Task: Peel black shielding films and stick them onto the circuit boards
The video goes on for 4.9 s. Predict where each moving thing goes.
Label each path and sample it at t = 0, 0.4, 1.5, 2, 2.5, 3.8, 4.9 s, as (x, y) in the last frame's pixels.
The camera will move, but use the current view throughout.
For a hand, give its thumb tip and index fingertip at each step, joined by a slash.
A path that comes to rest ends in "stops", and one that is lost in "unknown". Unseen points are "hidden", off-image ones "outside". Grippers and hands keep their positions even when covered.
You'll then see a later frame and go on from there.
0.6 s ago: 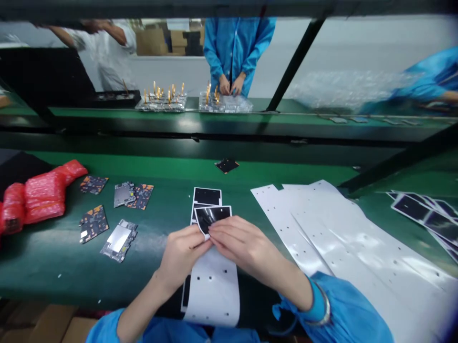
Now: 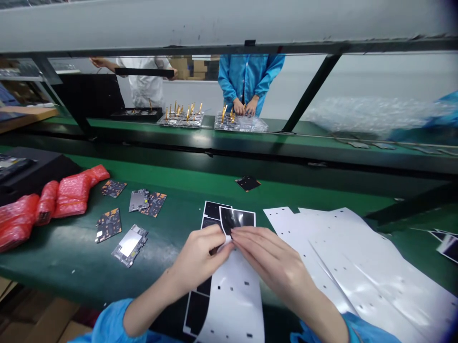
circuit board: (154, 203) (154, 203) (154, 203) (163, 206) (169, 237) (211, 242) (217, 239)
white film backing sheet: (236, 286) (237, 289) (207, 217) stops
black shielding film: (238, 221) (237, 220) (206, 244) (223, 246) (226, 247) (225, 267) (223, 261)
left hand: (231, 242)/(218, 260) (231, 243)/(218, 255) (206, 266)/(216, 249) (168, 217)/(162, 203) (162, 247)/(164, 226) (208, 301)/(180, 226) (214, 304)/(190, 224)
right hand: (243, 245)/(229, 241) (239, 236)/(231, 239) (225, 241)/(229, 247) (241, 246)/(239, 249) (248, 252)/(249, 257) (251, 265)/(256, 274) (252, 265)/(260, 273)

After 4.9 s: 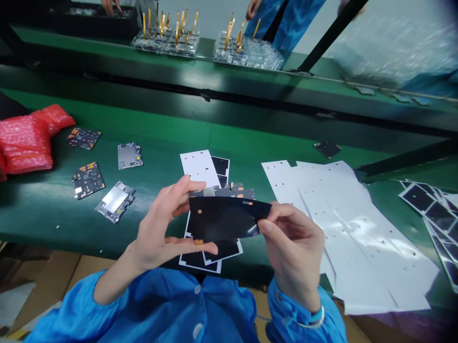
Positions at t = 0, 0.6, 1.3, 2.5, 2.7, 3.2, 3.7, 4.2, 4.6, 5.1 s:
circuit board: (223, 194) (234, 193) (242, 193) (239, 133) stops
white film backing sheet: (200, 170) (200, 170) (200, 170) (216, 203) (211, 202) (199, 189) (204, 192) (203, 194) (201, 192) (201, 198)
black shielding film: (228, 218) (234, 220) (239, 220) (239, 133) stops
black shielding film: (223, 249) (223, 249) (223, 249) (223, 249) (223, 249) (223, 249) (201, 231) (197, 234) (200, 232) (233, 217)
left hand: (213, 254)/(186, 177) (214, 257)/(190, 180) (211, 251)/(190, 183) (232, 150)/(222, 116) (218, 170)/(212, 149) (194, 238)/(200, 225) (195, 247)/(194, 247) (191, 250)/(192, 256) (191, 248)/(195, 251) (175, 247)/(173, 259)
right hand: (255, 217)/(261, 224) (261, 219)/(267, 226) (264, 217)/(270, 225) (221, 228)/(229, 189) (209, 262)/(212, 214) (199, 243)/(202, 207) (200, 230)/(200, 209) (198, 250)/(191, 247) (201, 252)/(195, 251) (246, 214)/(244, 215)

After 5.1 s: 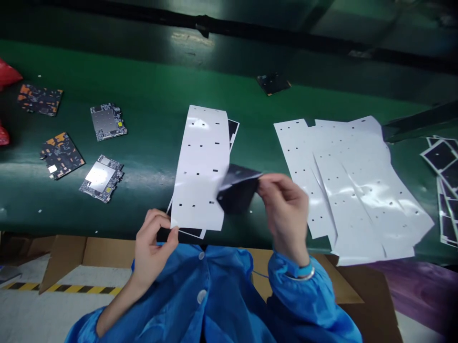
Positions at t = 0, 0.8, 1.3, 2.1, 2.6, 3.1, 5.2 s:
circuit board: (108, 122) (108, 122) (160, 145) (220, 181) (229, 188) (239, 191) (235, 157)
black shielding film: (238, 189) (197, 200) (253, 183) (220, 218) (228, 210) (235, 216) (238, 162)
left hand: (175, 224)/(173, 236) (150, 178)/(151, 167) (139, 146)/(144, 134) unknown
right hand: (254, 184)/(252, 186) (222, 198)/(225, 204) (268, 196)/(269, 200) (262, 201)/(269, 206) (270, 206)/(278, 209) (282, 207)/(287, 208) (292, 179)/(275, 169)

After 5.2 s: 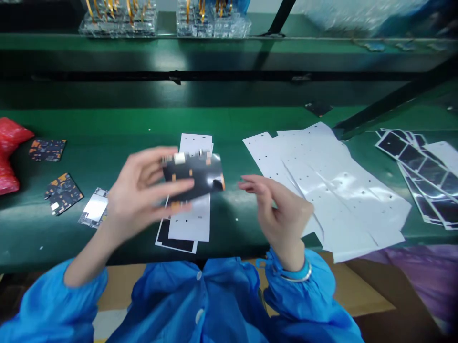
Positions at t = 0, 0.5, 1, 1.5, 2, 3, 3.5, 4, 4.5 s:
circuit board: (193, 176) (200, 124) stops
circuit board: (94, 207) (94, 207) (94, 207) (94, 207) (94, 207) (94, 207) (94, 207) (94, 207) (122, 197)
white film backing sheet: (193, 210) (236, 175) (259, 177) stops
white film backing sheet: (166, 232) (189, 194) (195, 191) (191, 192) (184, 193) (181, 193) (189, 190) stops
black shielding film: (195, 179) (200, 124) stops
black shielding film: (172, 240) (172, 240) (172, 240) (189, 238) (188, 244) (186, 234) (236, 198) (178, 237) (204, 208)
left hand: (191, 196)/(182, 175) (185, 205)/(191, 184) (181, 204)/(181, 180) (185, 258)/(187, 264) (184, 247)/(184, 259) (191, 251)/(189, 261) (179, 255)/(173, 249) unknown
right hand: (247, 186)/(236, 180) (234, 225)/(232, 196) (198, 254)/(191, 220) (204, 244)/(182, 227) (190, 256)/(176, 242) (195, 249)/(190, 253) (249, 204)/(247, 207) (198, 230)/(203, 233) (225, 212)/(226, 214)

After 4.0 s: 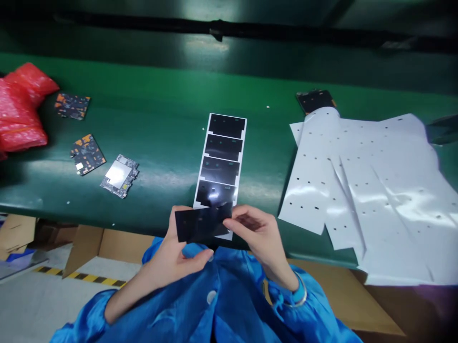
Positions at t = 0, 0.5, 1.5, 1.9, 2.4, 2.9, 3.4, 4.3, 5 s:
circuit board: (119, 175) (142, 169) (226, 193) (235, 192) (236, 190) (236, 198) (246, 83) stops
black shielding film: (204, 223) (236, 196) (230, 213) (237, 214) (237, 213) (232, 200) (246, 83) stops
black shielding film: (216, 194) (216, 194) (216, 194) (216, 194) (216, 194) (216, 194) (216, 194) (216, 194) (198, 198)
right hand: (223, 218)/(227, 223) (257, 205)/(260, 208) (262, 214)/(272, 222) (271, 214)/(283, 224) (269, 218)/(287, 230) (275, 200)/(264, 205) (211, 213)/(217, 179) (228, 206)/(223, 212) (230, 197)/(231, 183)

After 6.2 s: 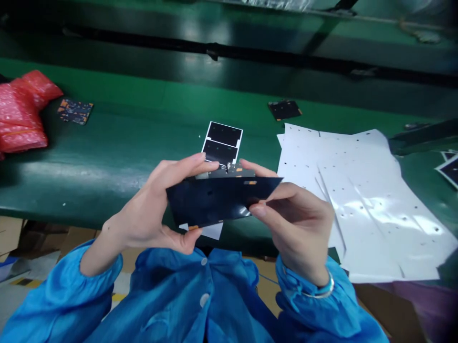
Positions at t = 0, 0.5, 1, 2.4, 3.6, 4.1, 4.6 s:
circuit board: (225, 174) (229, 184) (234, 182) (263, 96) stops
circuit board: (75, 111) (75, 111) (75, 111) (75, 111) (75, 111) (75, 111) (126, 129)
white film backing sheet: (220, 155) (220, 155) (220, 155) (219, 173) (212, 180) (204, 194) (204, 194)
black shielding film: (219, 199) (228, 210) (232, 208) (263, 96) stops
black shielding film: hidden hidden hidden (213, 172) (214, 175) (206, 181) (246, 185)
left hand: (205, 226)/(211, 158) (208, 237)/(200, 157) (210, 233)/(207, 153) (211, 180)/(201, 181) (208, 198)/(214, 177) (191, 197)/(197, 187) (128, 147)/(127, 133)
right hand: (243, 202)/(254, 210) (252, 217)/(267, 221) (254, 218)/(270, 225) (215, 199)/(218, 170) (230, 194)/(221, 194) (225, 183)/(229, 190) (276, 189)/(272, 192)

